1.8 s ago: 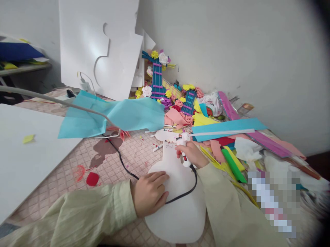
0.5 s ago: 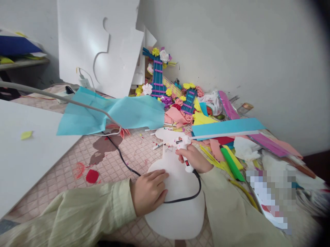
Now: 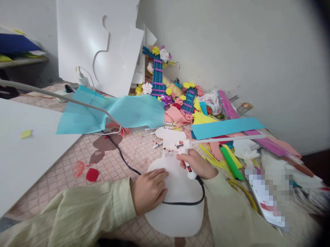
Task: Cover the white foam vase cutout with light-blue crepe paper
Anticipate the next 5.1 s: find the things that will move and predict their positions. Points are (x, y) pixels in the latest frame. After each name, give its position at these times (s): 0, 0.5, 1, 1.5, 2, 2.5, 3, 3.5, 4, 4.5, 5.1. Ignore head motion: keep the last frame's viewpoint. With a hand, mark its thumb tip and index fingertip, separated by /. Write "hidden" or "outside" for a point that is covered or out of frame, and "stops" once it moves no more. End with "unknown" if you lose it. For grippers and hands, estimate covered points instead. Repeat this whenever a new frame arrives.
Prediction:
white hot glue gun: (182, 149) (184, 155) (193, 153) (176, 128) (171, 124) (171, 123) (171, 122) (173, 120) (176, 121) (174, 123) (170, 124)
left hand: (166, 190)/(165, 190) (166, 191)/(165, 191) (166, 191)/(165, 190) (171, 211)/(168, 189) (165, 201)/(167, 188) (165, 200)/(167, 189) stops
right hand: (178, 157)/(183, 166) (179, 163)/(185, 173) (187, 159)/(189, 167) (172, 135)/(173, 140) (168, 131)/(171, 137) (167, 131)/(170, 138) (167, 129)/(171, 134) (168, 127)/(172, 132) (171, 128)/(174, 131) (171, 131)/(174, 136) (167, 132)/(171, 137)

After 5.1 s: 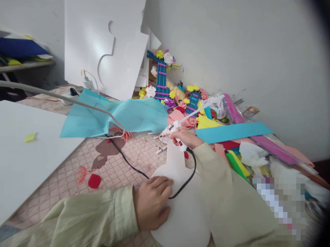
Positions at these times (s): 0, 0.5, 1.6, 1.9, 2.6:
white hot glue gun: (175, 129) (175, 130) (183, 135) (187, 134) (239, 201)
left hand: (168, 210)/(171, 199) (168, 210)/(171, 200) (166, 209)/(171, 199) (166, 209)/(170, 200) (169, 209)/(171, 210)
right hand: (171, 137)/(175, 143) (171, 138)/(177, 146) (178, 143)/(184, 150) (182, 142)/(187, 148) (231, 189)/(227, 198)

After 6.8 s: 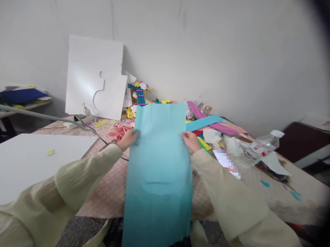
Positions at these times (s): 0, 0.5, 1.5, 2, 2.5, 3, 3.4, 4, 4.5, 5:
right hand: (180, 133)/(180, 137) (174, 136)/(176, 136) (174, 139)/(176, 139) (174, 140)/(176, 140) (174, 140)/(176, 140) (174, 140)/(176, 140) (175, 140)/(176, 140) (166, 136)/(167, 133) (152, 150)/(152, 138) (152, 151)/(153, 138)

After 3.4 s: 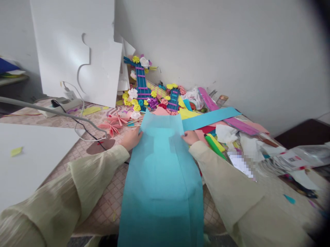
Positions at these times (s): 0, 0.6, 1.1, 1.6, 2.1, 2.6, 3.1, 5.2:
left hand: (142, 133)/(140, 130) (142, 133)/(140, 130) (142, 133)/(140, 132) (141, 133)/(139, 133) (142, 134)/(142, 128) (142, 130)/(142, 127) (139, 129)/(139, 125) (137, 129)/(136, 124)
right hand: (182, 137)/(183, 136) (173, 133)/(173, 128) (154, 151)/(154, 133) (154, 152)/(155, 134) (154, 152)/(155, 134) (198, 133)/(194, 127) (237, 155)/(232, 148) unknown

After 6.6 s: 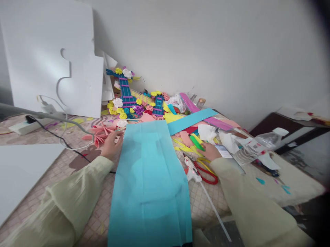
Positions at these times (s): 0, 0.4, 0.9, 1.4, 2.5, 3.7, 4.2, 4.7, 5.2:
white hot glue gun: (192, 172) (192, 172) (192, 172) (192, 172) (192, 172) (192, 172) (192, 170) (191, 168) (207, 177)
light-blue crepe paper sheet: (150, 180) (150, 180) (150, 180) (150, 180) (150, 180) (150, 180) (150, 180) (150, 180) (155, 184)
green utility knife: (197, 143) (204, 141) (156, 146) (152, 156) (142, 137) (215, 150) (220, 155) stops
left hand: (122, 137)/(123, 134) (123, 137)/(125, 134) (145, 196)/(154, 177) (144, 195)/(153, 178) (148, 193)/(152, 178) (149, 184)/(155, 177) (122, 230)/(131, 216) (130, 246)/(140, 229) (130, 220)/(140, 201)
right hand: (198, 149)/(200, 147) (206, 147)/(207, 144) (164, 150)/(159, 144) (158, 158)/(154, 153) (146, 137)/(145, 134) (220, 155)/(220, 154) (192, 176)/(191, 194) (187, 174)/(191, 192) (202, 181)/(202, 189)

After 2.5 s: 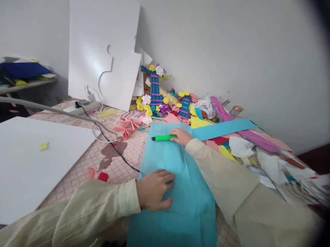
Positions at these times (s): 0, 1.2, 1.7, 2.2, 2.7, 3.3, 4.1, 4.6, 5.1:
white hot glue gun: (220, 190) (220, 190) (219, 189) (219, 187) (241, 205) (257, 245) outside (249, 245) (229, 238)
light-blue crepe paper sheet: (173, 182) (173, 182) (173, 182) (173, 182) (179, 194) (175, 194) (177, 204) (208, 215) outside
green utility knife: (165, 138) (253, 173) (260, 180) stops
left hand: (172, 203)/(176, 186) (174, 193)/(180, 186) (146, 234)/(156, 223) outside/(164, 241) (155, 228)/(167, 211) (187, 215)/(193, 204) outside (180, 229)/(193, 221) unknown
right hand: (171, 139)/(169, 135) (262, 181)/(261, 180) (224, 198)/(219, 218) (217, 194)/(221, 217) (241, 211)/(236, 219) outside/(240, 246) outside/(250, 240) unknown

